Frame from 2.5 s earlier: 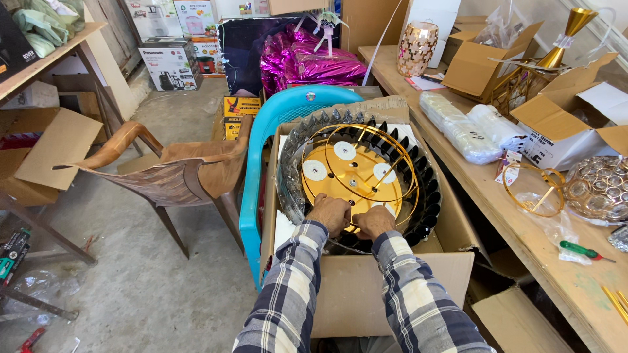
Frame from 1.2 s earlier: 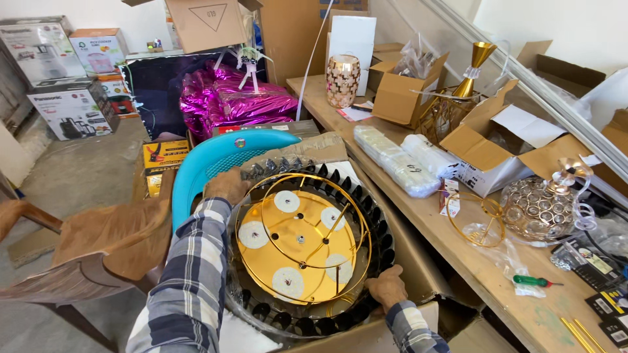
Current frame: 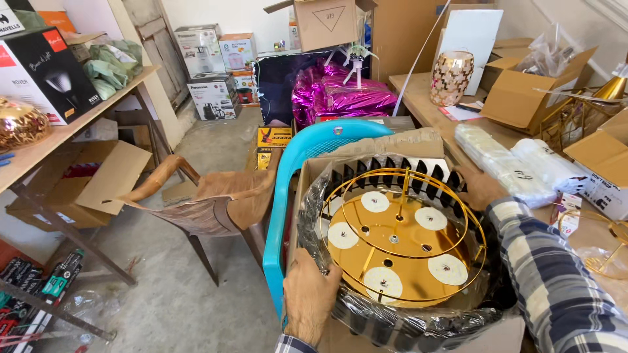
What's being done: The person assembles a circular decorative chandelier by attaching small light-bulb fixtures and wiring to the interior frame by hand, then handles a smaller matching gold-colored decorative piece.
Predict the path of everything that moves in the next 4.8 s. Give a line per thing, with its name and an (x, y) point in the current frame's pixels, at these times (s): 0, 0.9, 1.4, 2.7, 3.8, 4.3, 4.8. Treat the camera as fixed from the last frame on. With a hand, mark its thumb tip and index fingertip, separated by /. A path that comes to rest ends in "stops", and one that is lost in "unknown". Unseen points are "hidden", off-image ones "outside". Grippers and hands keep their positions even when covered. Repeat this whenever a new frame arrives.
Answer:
round black and gold chandelier: (397, 245) (396, 248) (400, 245) (397, 247) (388, 256) (393, 252) (400, 254)
left hand: (330, 265)/(312, 266) (345, 256)/(324, 240) (379, 266)/(374, 261) (374, 288)/(376, 276) stops
right hand: (457, 196)/(454, 169) (426, 243)/(418, 233) (400, 278)/(394, 277) (396, 300)/(391, 297) (433, 279)/(424, 269) outside outside/(624, 261)

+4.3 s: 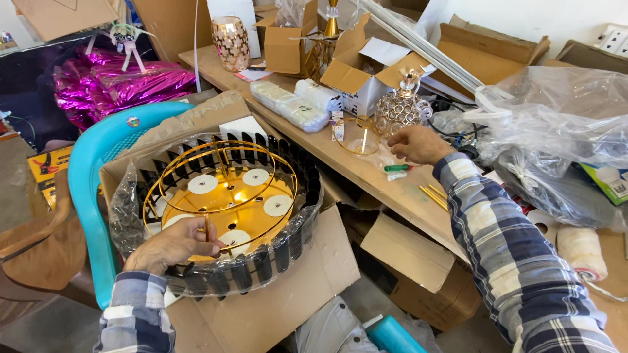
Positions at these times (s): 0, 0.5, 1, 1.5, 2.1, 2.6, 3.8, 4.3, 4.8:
round black and gold chandelier: (221, 211) (229, 210) stops
right hand: (394, 149)/(389, 146) (377, 144)/(372, 145) (369, 144)/(370, 147) (362, 142)/(368, 149) (368, 152)/(370, 152) (368, 150)/(373, 150) (241, 234)/(238, 233) (231, 243)/(229, 247) (234, 245)/(233, 247)

